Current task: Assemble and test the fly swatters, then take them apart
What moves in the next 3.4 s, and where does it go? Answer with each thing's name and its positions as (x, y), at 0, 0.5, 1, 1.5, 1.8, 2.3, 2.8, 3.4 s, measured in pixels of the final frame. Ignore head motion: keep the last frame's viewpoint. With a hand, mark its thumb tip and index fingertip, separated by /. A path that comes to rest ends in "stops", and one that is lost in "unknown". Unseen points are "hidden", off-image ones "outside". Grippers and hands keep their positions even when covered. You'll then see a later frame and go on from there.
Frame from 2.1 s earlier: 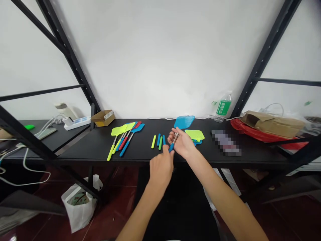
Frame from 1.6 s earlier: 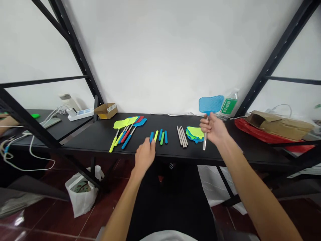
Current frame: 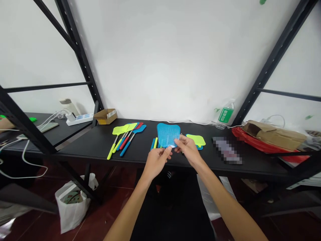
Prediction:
blue swatter head: (169, 135) (193, 138) stops
blue swatter head: (140, 129) (140, 129) (178, 124) (216, 121) (193, 125) (155, 132) (131, 125) (167, 133)
blue handle grip: (125, 149) (125, 149) (166, 149) (176, 171) (149, 143) (149, 146) stops
metal rod: (132, 137) (132, 137) (170, 139) (199, 139) (193, 154) (176, 175) (174, 153) (180, 148)
left hand: (168, 146)/(169, 153) (134, 147)/(130, 145) (163, 153)/(161, 152) (173, 166)/(174, 176) (151, 142)/(147, 144) (162, 144)/(166, 153) (141, 133)/(144, 136) (171, 146)/(170, 152)
right hand: (177, 138)/(176, 138) (204, 140)/(207, 139) (175, 134)/(173, 137) (203, 122)/(201, 127) (191, 134)/(192, 136) (163, 149)/(165, 156) (167, 140)/(167, 141) (174, 137)/(173, 132)

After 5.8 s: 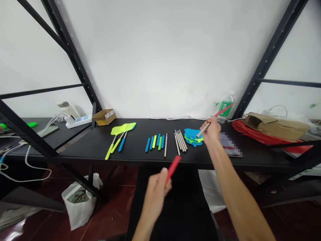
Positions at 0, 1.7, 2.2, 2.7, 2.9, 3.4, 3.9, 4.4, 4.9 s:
red swatter head: (224, 110) (144, 131) (193, 130) stops
red handle grip: (173, 168) hidden (140, 143) stops
metal rod: (205, 129) hidden (171, 145) (171, 145) (171, 145) (171, 145) (171, 145) (171, 145) hidden
blue swatter head: (134, 126) (134, 126) (134, 126) (134, 126) (134, 126) (194, 119) (187, 120) (173, 120) (122, 125)
blue handle grip: (121, 145) (121, 145) (121, 145) (123, 142) (123, 141) (171, 146) (173, 158) (138, 140) (138, 140)
metal rod: (125, 135) (125, 135) (125, 135) (125, 135) (125, 135) (178, 138) (179, 140) (183, 159) (174, 169)
left hand: (163, 161)/(163, 181) (156, 138)/(159, 147) (146, 140)/(147, 145) (128, 144)/(124, 144) (125, 144)/(121, 145) (169, 151)/(166, 151) (172, 159)/(176, 176) (139, 143)/(137, 144) (140, 129)/(148, 131)

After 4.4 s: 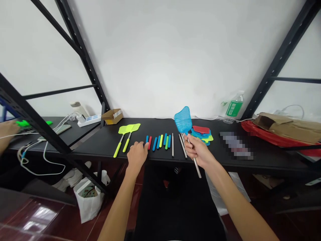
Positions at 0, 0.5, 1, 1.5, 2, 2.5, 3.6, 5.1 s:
blue swatter head: (184, 120) (131, 126) (148, 130) (197, 132) stops
metal rod: (195, 159) (187, 168) (178, 145) (178, 145) (178, 145) (178, 145) hidden hidden
yellow swatter head: (133, 127) (133, 127) (133, 127) (133, 127) (144, 123) (210, 122) (168, 127) (173, 132)
yellow handle grip: (126, 145) (126, 145) (126, 145) (130, 141) (133, 138) (193, 156) (145, 141) (145, 141)
metal rod: (129, 135) (129, 135) (129, 135) (129, 135) (137, 132) (198, 141) (192, 167) (177, 144)
left hand: (147, 143)/(144, 144) (149, 129)/(156, 131) (159, 135)/(165, 139) (141, 139)/(139, 140) (134, 140)/(131, 143) (193, 162)/(191, 176) (158, 143)/(161, 142) (173, 143)/(172, 152)
right hand: (186, 135)/(186, 140) (170, 142)/(171, 149) (175, 134)/(176, 132) (201, 131)/(203, 127) (200, 134)/(199, 133) (199, 123)/(199, 129) (178, 142)/(181, 149) (181, 136)/(183, 126)

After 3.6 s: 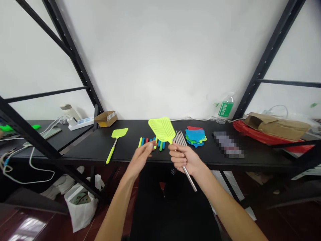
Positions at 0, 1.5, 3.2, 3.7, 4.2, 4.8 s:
yellow swatter head: (162, 129) (169, 134) (208, 140) stops
metal rod: (185, 169) (171, 146) stops
yellow swatter head: (119, 133) (119, 133) (200, 114) (179, 120) (153, 132) (139, 130)
yellow handle grip: (110, 155) (110, 155) (172, 173) (139, 144) (137, 147) (137, 147)
metal rod: (115, 143) (115, 143) (187, 144) (185, 156) (174, 173) (166, 145)
left hand: (152, 145)/(157, 144) (167, 145)/(167, 154) (169, 166)/(172, 173) (136, 146)/(136, 144) (161, 139)/(168, 145) (144, 132)/(147, 138)
right hand: (172, 143)/(175, 151) (176, 138)/(178, 127) (191, 118)/(189, 123) (181, 131)/(180, 135) (160, 141)/(163, 152) (163, 132)/(167, 128)

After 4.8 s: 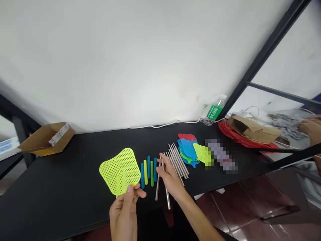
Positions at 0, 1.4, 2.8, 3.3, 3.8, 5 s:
yellow swatter head: (120, 172) (170, 163) (204, 155) stops
metal rod: (166, 183) (189, 195) hidden hidden hidden hidden
left hand: (132, 187)/(139, 193) (183, 178)/(184, 183) unknown
right hand: (158, 167)/(160, 153) (186, 167)/(180, 170) unknown

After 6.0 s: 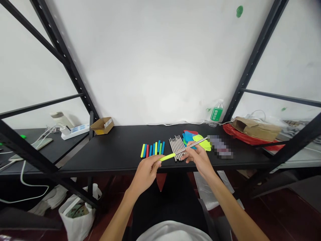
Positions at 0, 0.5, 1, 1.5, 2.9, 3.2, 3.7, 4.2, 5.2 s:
yellow swatter head: (203, 142) (203, 142) (203, 142) (198, 142) (194, 136) (206, 136) (200, 137) (201, 137) (193, 141)
yellow handle grip: (167, 157) (160, 166) (157, 164) (157, 164) (157, 165) (155, 165) (155, 165) (155, 165) (152, 165)
metal rod: (191, 146) (177, 155) (174, 152) (173, 153) (175, 155) (174, 153) (173, 154) (173, 154) (168, 155)
left hand: (160, 161)/(166, 156) (168, 163)/(170, 163) (164, 161)/(164, 167) (164, 161)/(165, 165) (164, 162)/(164, 168) (163, 162)/(164, 163) (162, 162)/(164, 162) (162, 162)/(164, 163) (160, 162)/(160, 170)
right hand: (186, 147)/(187, 146) (181, 151)/(177, 153) (184, 151)/(180, 146) (195, 147)/(196, 141) (202, 138)/(203, 145) (199, 143)/(199, 136) (198, 141)/(197, 135) (198, 143)/(197, 139) (188, 148)/(181, 146)

